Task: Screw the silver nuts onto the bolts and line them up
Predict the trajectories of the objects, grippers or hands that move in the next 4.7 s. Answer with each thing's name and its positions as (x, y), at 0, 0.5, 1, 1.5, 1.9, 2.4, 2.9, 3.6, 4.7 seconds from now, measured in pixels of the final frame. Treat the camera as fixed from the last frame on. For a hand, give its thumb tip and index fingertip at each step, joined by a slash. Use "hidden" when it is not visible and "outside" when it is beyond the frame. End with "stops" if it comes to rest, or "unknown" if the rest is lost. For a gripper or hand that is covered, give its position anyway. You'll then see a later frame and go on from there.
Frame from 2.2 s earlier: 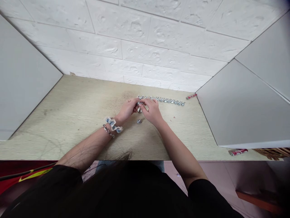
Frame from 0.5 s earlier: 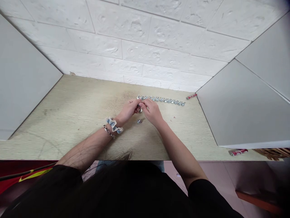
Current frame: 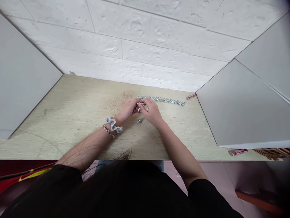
silver bolt with nut: (140, 104) (139, 103) (139, 106) (140, 103) (141, 104) (141, 105) (141, 103) (141, 102) (184, 103)
left hand: (141, 100)/(138, 106) (141, 99)/(138, 105) (142, 100)/(139, 107) (140, 100)/(138, 105) (141, 100)/(139, 106) (142, 99)/(139, 107) (143, 98)/(140, 107) (142, 96)/(140, 106) (137, 95)/(135, 105)
right hand: (139, 105)/(138, 104) (139, 105)/(138, 102) (140, 102)/(139, 106) (140, 105)/(137, 103) (140, 105)/(138, 104) (140, 105)/(140, 108) (140, 104)/(139, 106) (141, 103)/(141, 106) (195, 98)/(194, 99)

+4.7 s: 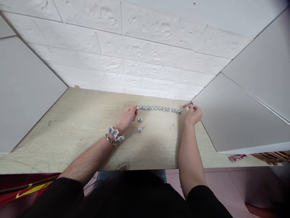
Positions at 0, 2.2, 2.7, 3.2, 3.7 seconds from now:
left hand: (138, 106)/(136, 114) (138, 116)/(143, 120) (149, 123)/(146, 117) (145, 125)/(143, 117) (141, 118)/(140, 119)

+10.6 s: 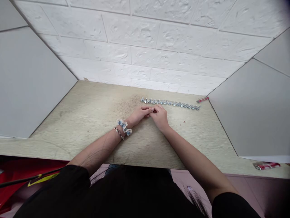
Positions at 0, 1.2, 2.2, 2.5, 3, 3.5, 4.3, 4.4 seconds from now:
left hand: (155, 109)/(156, 109) (152, 106)/(151, 107) (153, 109)/(149, 103) (150, 105)/(145, 98) (155, 111)/(152, 103) (153, 107)/(149, 102) (155, 113)/(155, 107) (155, 112)/(154, 106)
right hand: (150, 110)/(150, 113) (150, 109)/(154, 100) (148, 111)/(149, 103) (152, 108)/(150, 106) (145, 114)/(143, 104) (149, 110)/(148, 104) (147, 113)/(145, 108) (148, 112)/(146, 106)

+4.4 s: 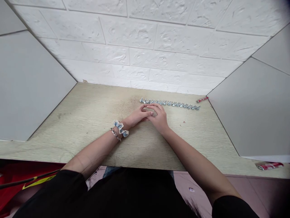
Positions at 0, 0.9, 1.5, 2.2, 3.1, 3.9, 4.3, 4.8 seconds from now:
left hand: (155, 113)/(153, 107) (155, 117)/(158, 113) (151, 108)/(150, 108) (153, 112)/(155, 111) (150, 108)/(152, 110) (153, 115)/(150, 118) stops
right hand: (147, 113)/(146, 108) (146, 114)/(147, 103) (150, 110)/(147, 109) (148, 113)/(147, 103) (151, 109)/(148, 106) (147, 115)/(145, 109) (148, 113)/(151, 113) (146, 113)/(144, 108)

